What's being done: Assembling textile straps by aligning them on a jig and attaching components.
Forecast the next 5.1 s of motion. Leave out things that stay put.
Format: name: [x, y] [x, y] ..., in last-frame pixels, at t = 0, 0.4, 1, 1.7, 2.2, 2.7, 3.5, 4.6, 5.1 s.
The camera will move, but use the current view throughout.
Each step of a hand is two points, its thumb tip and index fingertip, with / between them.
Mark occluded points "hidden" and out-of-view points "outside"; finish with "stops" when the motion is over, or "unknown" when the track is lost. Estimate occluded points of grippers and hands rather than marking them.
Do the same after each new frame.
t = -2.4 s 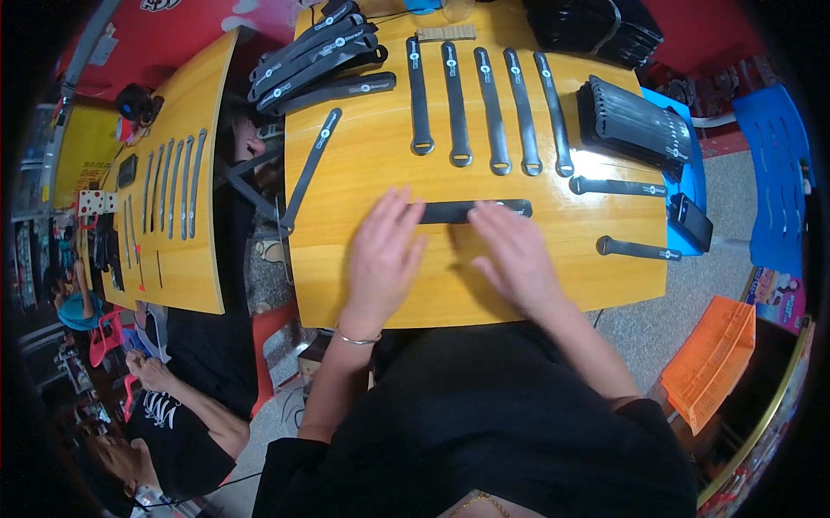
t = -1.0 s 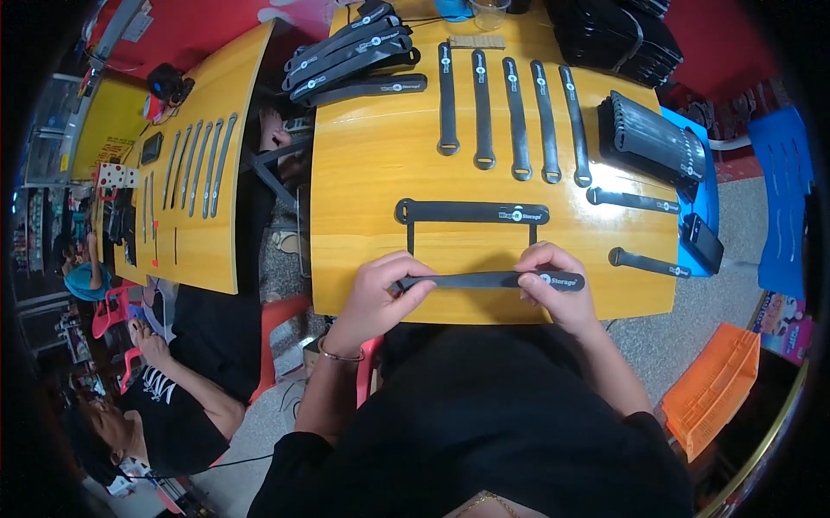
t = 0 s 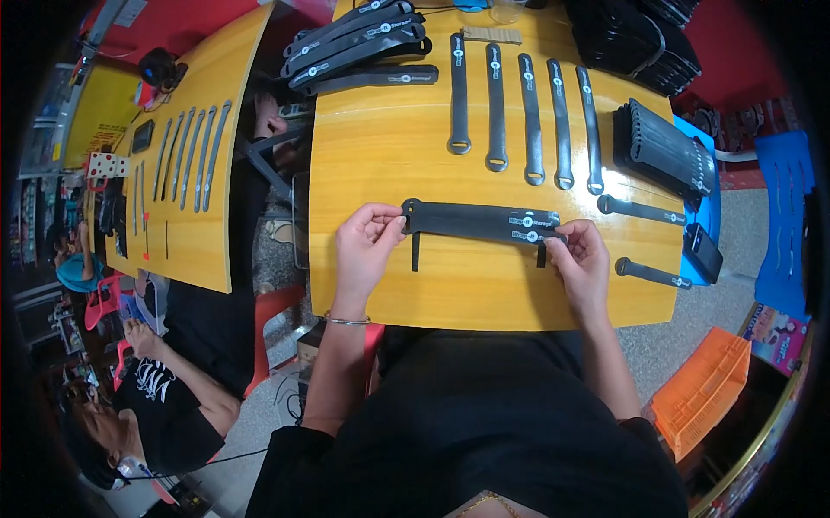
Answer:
left hand: [405, 217]/[402, 210] [408, 214]/[405, 210] [408, 213]/[404, 210] [406, 213]/[404, 211] [407, 214]/[404, 211] [407, 215]/[403, 212] [406, 215]/[402, 214] [452, 268]/[438, 209] [467, 344]/[481, 272]
right hand: [555, 236]/[562, 232] [560, 230]/[564, 226] [556, 228]/[563, 223] [553, 227]/[566, 220] [552, 224]/[568, 218] [552, 222]/[569, 217] [552, 223]/[572, 216] [507, 283]/[531, 226] [631, 261]/[638, 246]

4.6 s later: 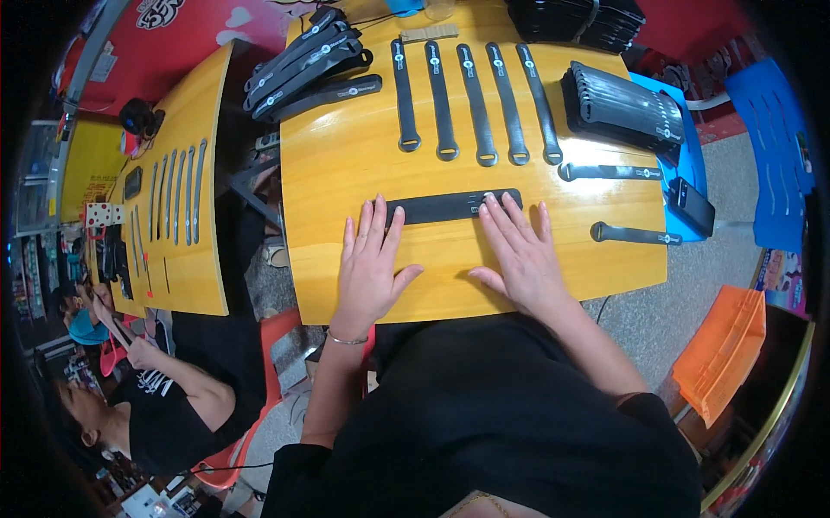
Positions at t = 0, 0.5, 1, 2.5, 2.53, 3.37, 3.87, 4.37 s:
black strap with white logo: [637, 236] [638, 235] [613, 238] [447, 227] stops
left hand: [426, 261]/[402, 206] [415, 321]/[421, 250] outside [373, 229]/[372, 222] [373, 229]/[372, 222] [377, 224]/[373, 221] unknown
right hand: [481, 267]/[494, 207] [608, 225]/[613, 208] [608, 239]/[618, 230] [531, 220]/[527, 209] [530, 220]/[527, 208] [528, 211]/[533, 205] [526, 212]/[532, 206] unknown

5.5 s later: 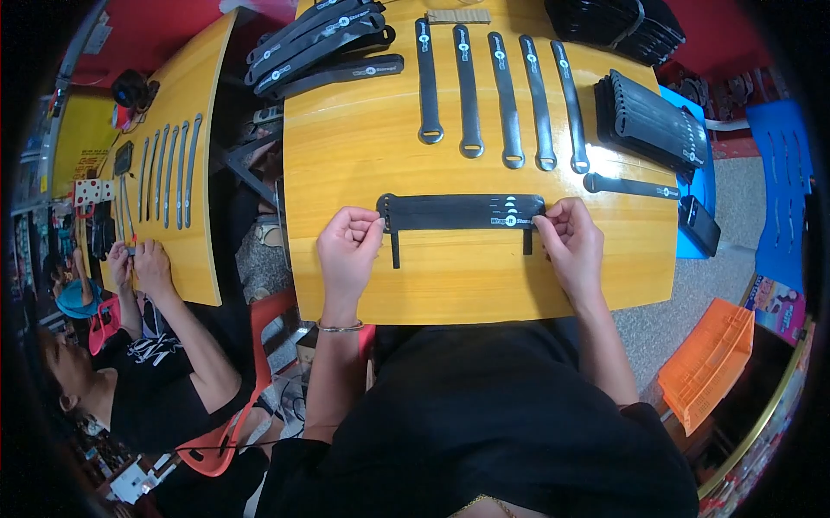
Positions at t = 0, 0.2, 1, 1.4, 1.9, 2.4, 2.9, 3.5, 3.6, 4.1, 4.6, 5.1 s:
black strap with white logo: [634, 188] [634, 188] [634, 188] [634, 188] [634, 188] [637, 193] [523, 285] [465, 247] [464, 239] [460, 230] stops
left hand: [383, 218]/[379, 215] [384, 218]/[380, 215] [384, 218]/[380, 216] [383, 220]/[378, 217] [484, 268]/[476, 209] [486, 269]/[480, 215] [512, 295]/[521, 278] [392, 247]/[399, 236] [387, 238]/[391, 225] [385, 225]/[381, 220] stops
right hand: [541, 216]/[555, 215] [541, 215]/[556, 214] [541, 213]/[555, 212] [542, 213]/[559, 211] [513, 253]/[519, 218] [624, 198]/[629, 176] [536, 287]/[536, 274] [554, 244]/[541, 230] [549, 240]/[542, 227] [545, 228]/[546, 221] [544, 226]/[545, 219] [542, 226]/[546, 213]

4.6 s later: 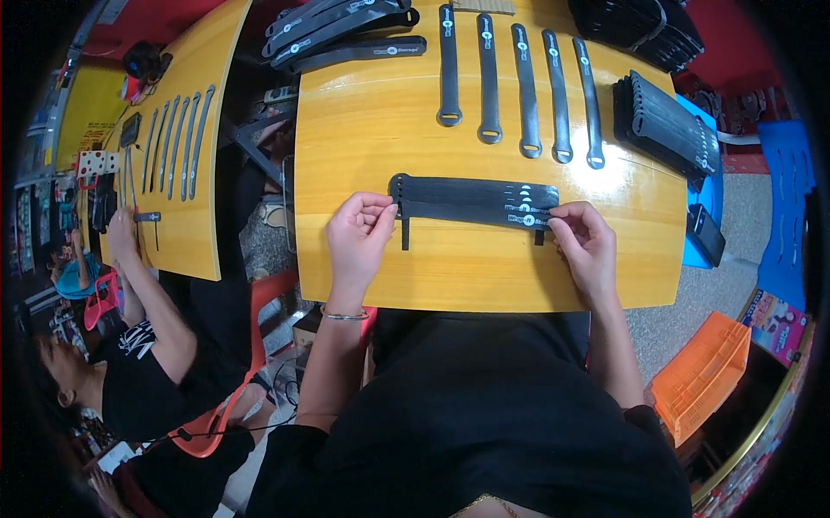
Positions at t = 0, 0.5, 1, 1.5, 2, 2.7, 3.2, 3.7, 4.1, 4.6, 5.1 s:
left hand: [397, 206]/[393, 200] [397, 205]/[393, 202] [395, 205]/[391, 202] [394, 205]/[390, 202] [394, 205]/[390, 202] [393, 207]/[389, 204] [392, 207]/[389, 202] [382, 219]/[370, 201] [474, 258]/[475, 205] [464, 114]/[444, 82] [447, 113]/[427, 80]
right hand: [556, 219]/[558, 213] [554, 219]/[559, 207] [550, 215]/[564, 209] [549, 214]/[568, 207] [549, 212]/[568, 209] [548, 214]/[570, 208] [549, 214]/[570, 207] [566, 223]/[575, 201] [529, 257]/[540, 219] [583, 241]/[587, 226] [585, 240]/[593, 223]

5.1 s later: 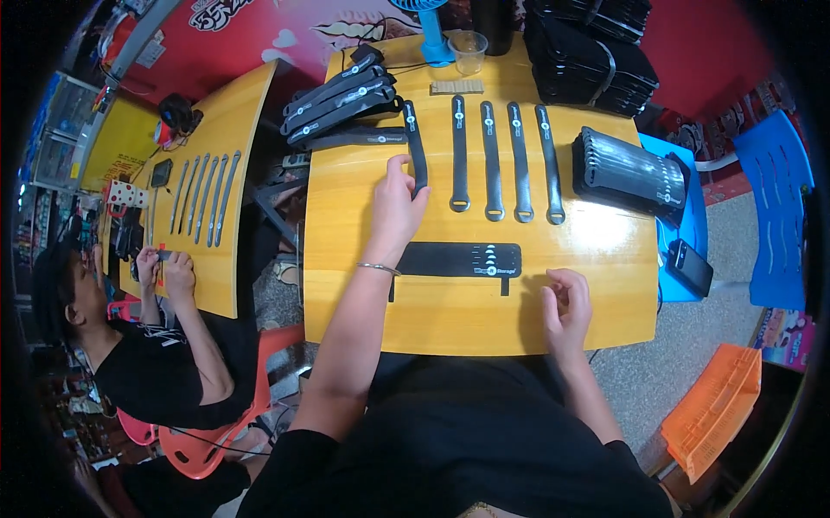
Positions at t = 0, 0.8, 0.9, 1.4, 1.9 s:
black strap with white logo: [416, 146] [410, 158] [413, 156] [494, 133] [466, 297]
left hand: [429, 187]/[412, 159] [414, 170]/[404, 159] [393, 160]/[382, 145] [463, 218]/[452, 177] [406, 296]/[414, 286]
right hand: [552, 289]/[556, 273] [422, 159]/[417, 160] [421, 158]/[414, 158] [483, 174]/[486, 147] [548, 295]/[541, 286]

